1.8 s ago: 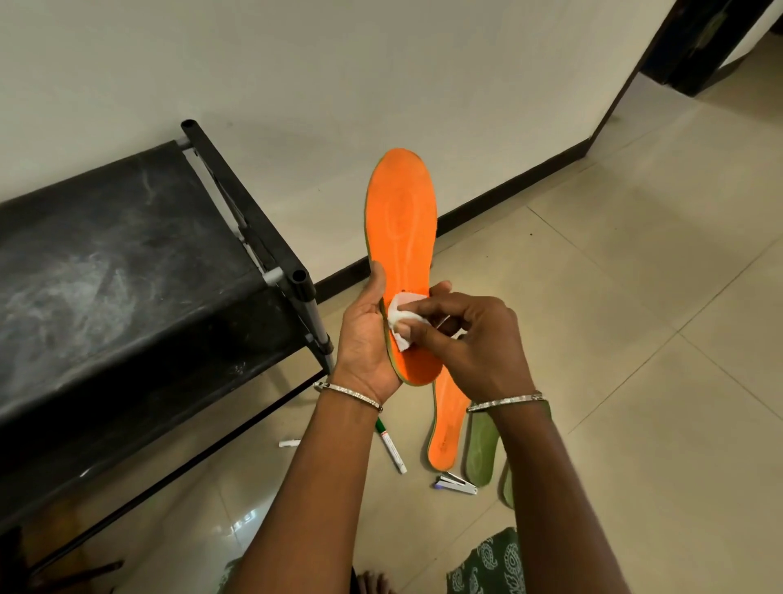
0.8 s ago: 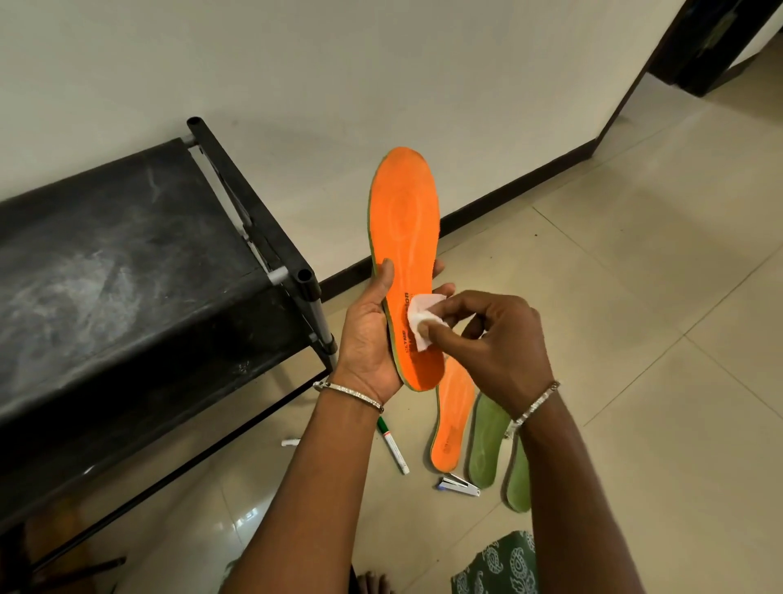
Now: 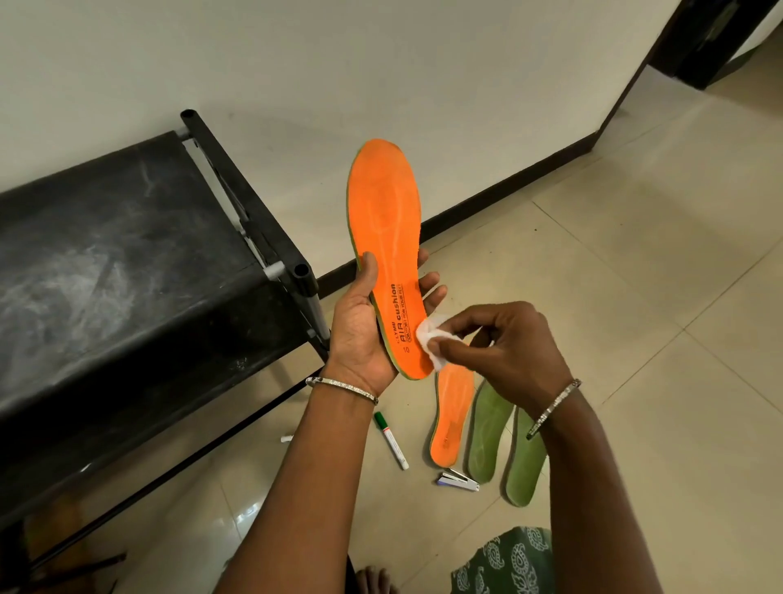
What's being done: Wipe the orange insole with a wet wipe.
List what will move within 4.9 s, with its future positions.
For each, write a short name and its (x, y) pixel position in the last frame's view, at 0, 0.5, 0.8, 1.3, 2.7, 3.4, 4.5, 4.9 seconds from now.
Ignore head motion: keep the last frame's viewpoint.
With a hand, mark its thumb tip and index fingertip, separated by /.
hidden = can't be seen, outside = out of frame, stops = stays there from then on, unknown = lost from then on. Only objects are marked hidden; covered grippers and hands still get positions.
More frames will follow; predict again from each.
white wet wipe: (433, 340) (422, 332) (418, 323) (402, 339) (383, 342) (394, 307) (391, 297) (390, 318)
left hand: (369, 255)/(415, 260) (366, 254)/(418, 262) (364, 257)/(419, 261) (355, 250)/(419, 262) (343, 250)/(408, 260) (363, 251)/(421, 260) (364, 252)/(422, 262) (348, 252)/(414, 255)
right hand: (431, 341)/(437, 335) (418, 338)/(420, 330) (414, 325)/(419, 318) (399, 348)/(400, 338) (379, 347)/(375, 330) (389, 313)/(388, 293) (384, 299)/(380, 278) (383, 324)/(378, 306)

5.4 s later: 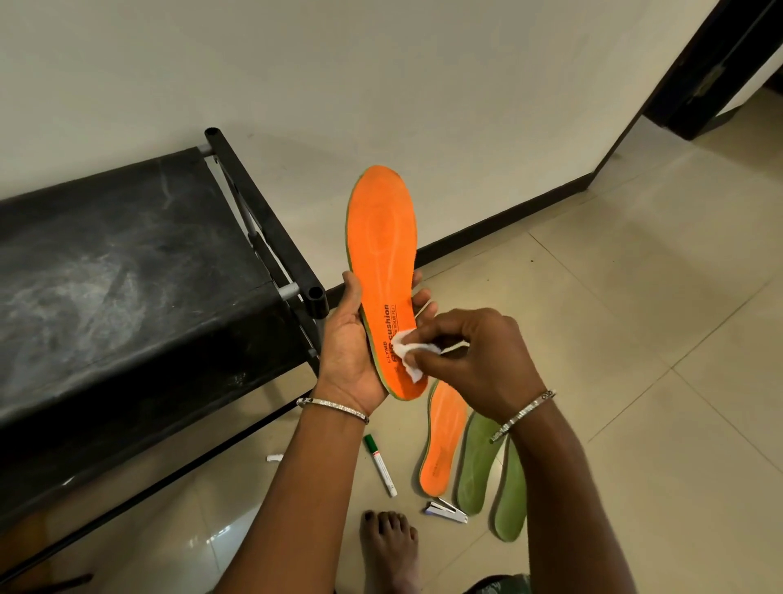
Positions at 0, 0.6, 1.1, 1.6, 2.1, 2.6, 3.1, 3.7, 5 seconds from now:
orange insole with green edge: (384, 279) (402, 283) (418, 290) (421, 292) stops
white wet wipe: (411, 352) (403, 341) (404, 341) (408, 339) (410, 341) (415, 326) (438, 306) (409, 321) (408, 308)
left hand: (348, 273)/(411, 278) (364, 278)/(426, 284) (385, 281)/(436, 296) (387, 282)/(434, 299) (390, 284)/(440, 301) (389, 284)/(434, 297) (388, 287)/(429, 296) (385, 283)/(428, 299) (395, 287)/(432, 299)
right hand: (402, 355)/(401, 340) (399, 347)/(395, 331) (401, 346)/(398, 329) (406, 345)/(403, 327) (406, 338)/(402, 325) (407, 318)/(405, 308) (432, 300)/(434, 290) (401, 313)/(398, 306) (403, 300)/(401, 294)

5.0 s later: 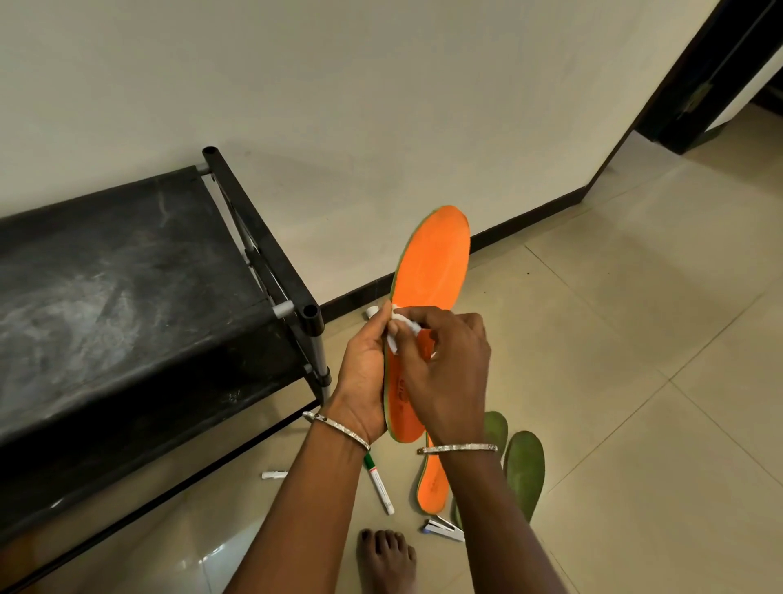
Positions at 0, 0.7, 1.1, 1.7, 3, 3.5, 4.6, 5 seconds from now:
orange insole with green edge: (421, 312) (418, 316) (402, 318) (404, 333) (408, 338) (412, 341) (412, 338) (417, 342)
white wet wipe: (403, 326) (445, 317) (388, 341) (389, 346) (408, 335) (420, 328) (403, 355) (425, 328)
left hand: (390, 304)/(427, 316) (385, 306)/(429, 314) (366, 301)/(412, 309) (375, 299)/(420, 317) (379, 300)/(426, 319) (386, 302)/(435, 321) (385, 298)/(433, 322) (389, 304)/(438, 322)
right hand: (398, 318)/(396, 312) (439, 314)/(441, 305) (386, 342)/(377, 327) (393, 351)/(383, 339) (406, 347)/(393, 334) (414, 337)/(411, 321) (395, 360)/(398, 350) (413, 331)/(419, 328)

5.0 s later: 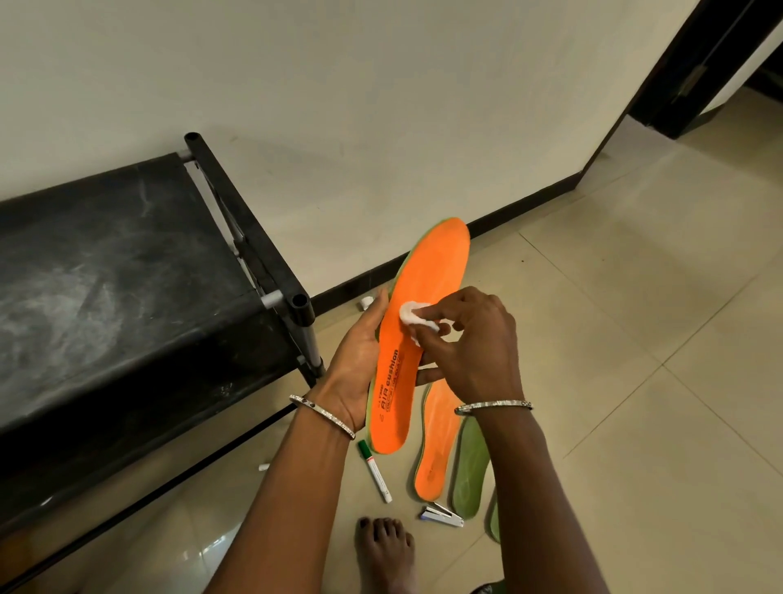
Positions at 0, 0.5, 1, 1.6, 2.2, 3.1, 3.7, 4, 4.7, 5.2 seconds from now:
orange insole with green edge: (410, 331) (402, 329) (380, 310) (367, 305) (370, 308) (375, 307) (369, 303) (398, 311) (417, 336) (421, 345)
white wet wipe: (417, 316) (404, 329) (390, 346) (383, 384) (384, 400) (378, 358) (396, 401) (395, 326) (414, 323) (426, 317)
left hand: (380, 292)/(431, 309) (374, 289)/(424, 313) (336, 282)/(397, 298) (323, 279)/(391, 289) (327, 280)/(398, 292) (334, 279)/(397, 293) (321, 280)/(391, 290) (359, 284)/(413, 305) (397, 296)/(440, 311) (406, 301)/(445, 322)
right hand: (406, 319)/(412, 316) (394, 332)/(399, 327) (385, 353)/(387, 341) (380, 393)/(376, 374) (386, 407)/(378, 390) (373, 363)/(372, 350) (390, 408)/(386, 394) (387, 326)/(387, 319) (408, 319)/(407, 314) (421, 312)/(419, 309)

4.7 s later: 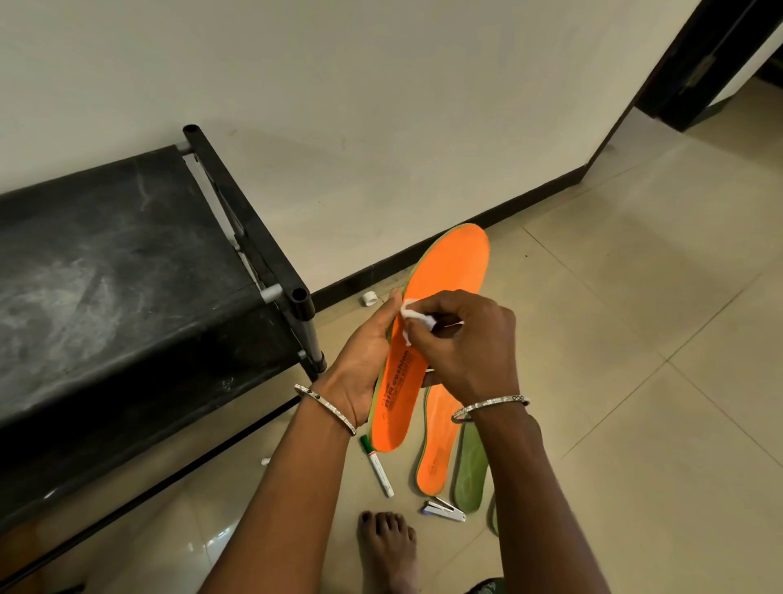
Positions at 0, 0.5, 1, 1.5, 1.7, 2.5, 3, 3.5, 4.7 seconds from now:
white wet wipe: (415, 317) (427, 311) (440, 307) (451, 307) (420, 307) (472, 298) (480, 284) (439, 303) (400, 333)
right hand: (409, 314)/(408, 308) (422, 306)/(420, 304) (435, 300)/(431, 294) (446, 304)/(441, 294) (414, 303)/(408, 295) (470, 298)/(468, 287) (484, 284)/(509, 271) (429, 303)/(433, 287) (400, 335)/(396, 323)

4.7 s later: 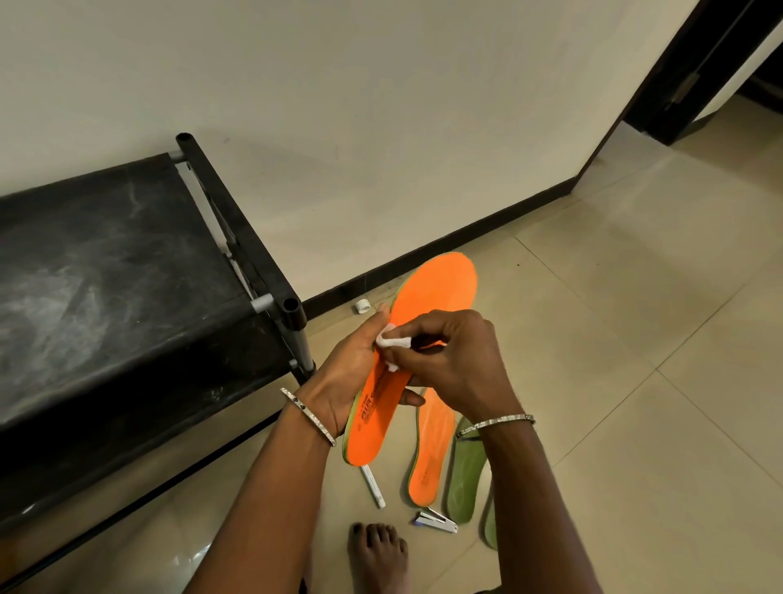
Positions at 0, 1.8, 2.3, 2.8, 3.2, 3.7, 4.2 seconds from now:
orange insole with green edge: (401, 349) (396, 339) (395, 336) (394, 334) (398, 336) (399, 336) (398, 329)
left hand: (392, 305)/(431, 329) (377, 292)/(415, 318) unknown
right hand: (392, 345)/(388, 333) (390, 346)/(383, 337) (392, 348)/(391, 344) (401, 344)/(398, 340) (392, 346)/(388, 337) (388, 346)/(382, 338) (377, 337)/(380, 334)

